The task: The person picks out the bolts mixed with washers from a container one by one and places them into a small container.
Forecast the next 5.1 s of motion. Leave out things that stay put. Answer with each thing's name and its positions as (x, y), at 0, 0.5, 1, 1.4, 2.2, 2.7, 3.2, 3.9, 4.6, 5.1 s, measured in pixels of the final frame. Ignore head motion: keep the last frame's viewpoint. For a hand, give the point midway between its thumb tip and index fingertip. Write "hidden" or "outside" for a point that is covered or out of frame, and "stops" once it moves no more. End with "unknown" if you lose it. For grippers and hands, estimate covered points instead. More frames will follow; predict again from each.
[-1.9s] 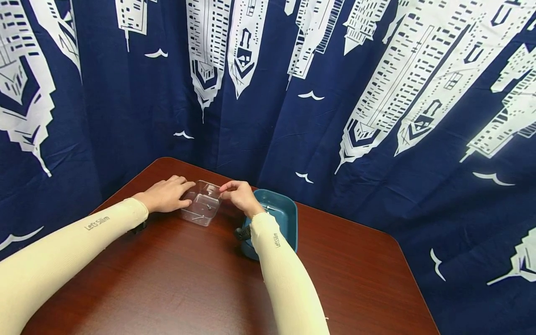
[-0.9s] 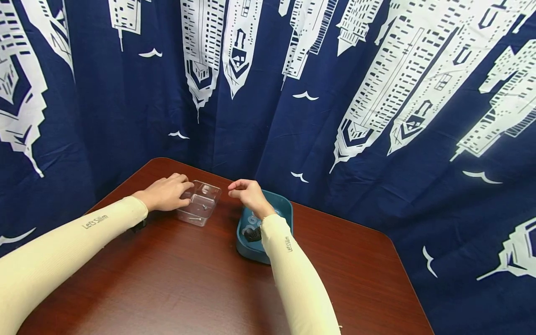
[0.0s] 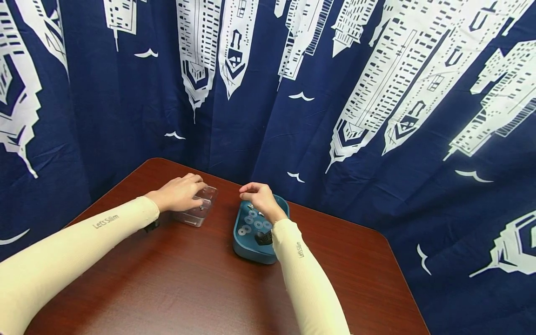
left hand: (210, 194) (222, 195) (235, 197) (243, 200) (253, 206) stops
right hand: (246, 194) (254, 196) (260, 198) (264, 199) (268, 205) (267, 206) (266, 210) (268, 211) (268, 213) (266, 215)

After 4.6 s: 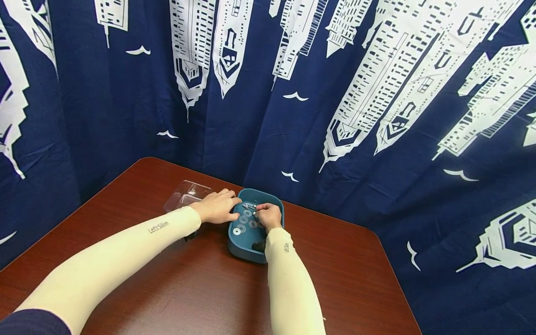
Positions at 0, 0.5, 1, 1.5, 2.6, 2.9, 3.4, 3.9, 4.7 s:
small silver bolt: (255, 214) (255, 215) (254, 215) (252, 215) (253, 207) (253, 204) (254, 201) (252, 198) (241, 193)
left hand: (246, 209) (246, 209) (246, 209) (246, 209) (246, 209) (246, 208) (246, 209) (246, 207) (234, 200)
right hand: (262, 212) (261, 214) (260, 216) (259, 215) (259, 207) (259, 205) (260, 200) (258, 197) (247, 193)

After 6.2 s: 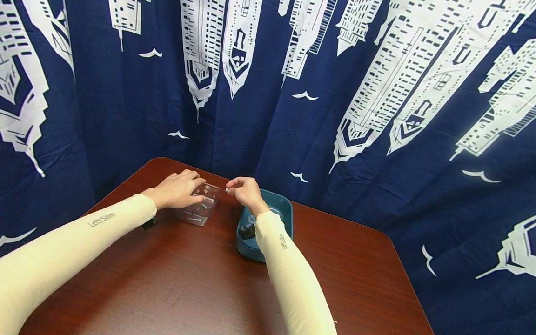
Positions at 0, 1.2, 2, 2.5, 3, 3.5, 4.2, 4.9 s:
small silver bolt: (227, 190) (212, 190) (207, 190) hidden hidden hidden hidden hidden
left hand: (210, 190) (193, 191) (192, 195) (193, 195) (193, 194) (197, 193) (210, 193) (224, 193)
right hand: (233, 191) (219, 192) (215, 193) (219, 193) (226, 194) (232, 195) (244, 196) (256, 197)

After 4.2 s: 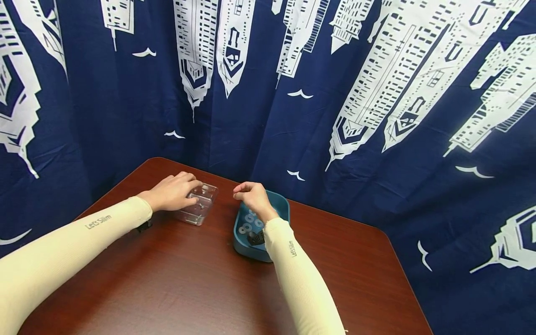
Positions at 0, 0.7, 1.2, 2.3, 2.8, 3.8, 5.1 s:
left hand: (205, 192) (219, 192) (231, 195) (249, 205) stops
right hand: (240, 195) (252, 196) (257, 197) (265, 201) (264, 203) (267, 206) (266, 209)

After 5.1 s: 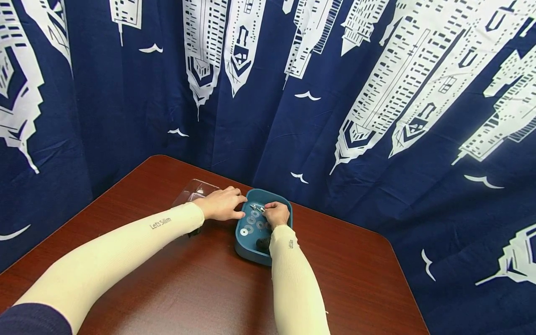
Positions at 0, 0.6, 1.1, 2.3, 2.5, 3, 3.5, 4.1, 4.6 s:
small silver bolt: (263, 209) (263, 209) (262, 210) (264, 201) (264, 200) (262, 197) (256, 194) (247, 192) (240, 191)
left hand: (251, 208) (251, 209) (252, 209) (253, 209) (253, 209) (252, 205) (244, 200) (233, 195) (222, 194)
right hand: (270, 211) (270, 211) (270, 211) (271, 202) (272, 201) (269, 197) (263, 194) (254, 192) (247, 191)

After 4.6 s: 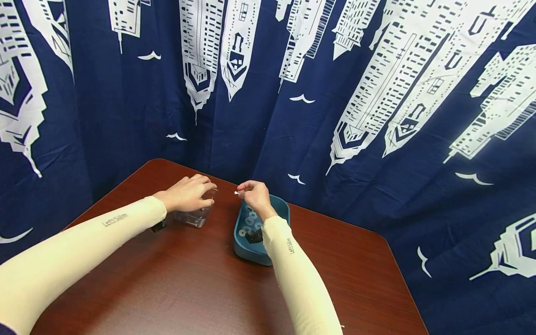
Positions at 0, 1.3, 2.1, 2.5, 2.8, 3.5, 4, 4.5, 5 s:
small silver bolt: (237, 193) (216, 191) (204, 193) (202, 194) hidden hidden hidden hidden hidden
left hand: (220, 195) (199, 191) (187, 196) (188, 197) (188, 197) (189, 197) (189, 197) (199, 195) (212, 194)
right hand: (244, 192) (223, 193) (212, 195) (210, 196) (210, 196) (217, 195) (226, 195) (235, 195) (246, 195)

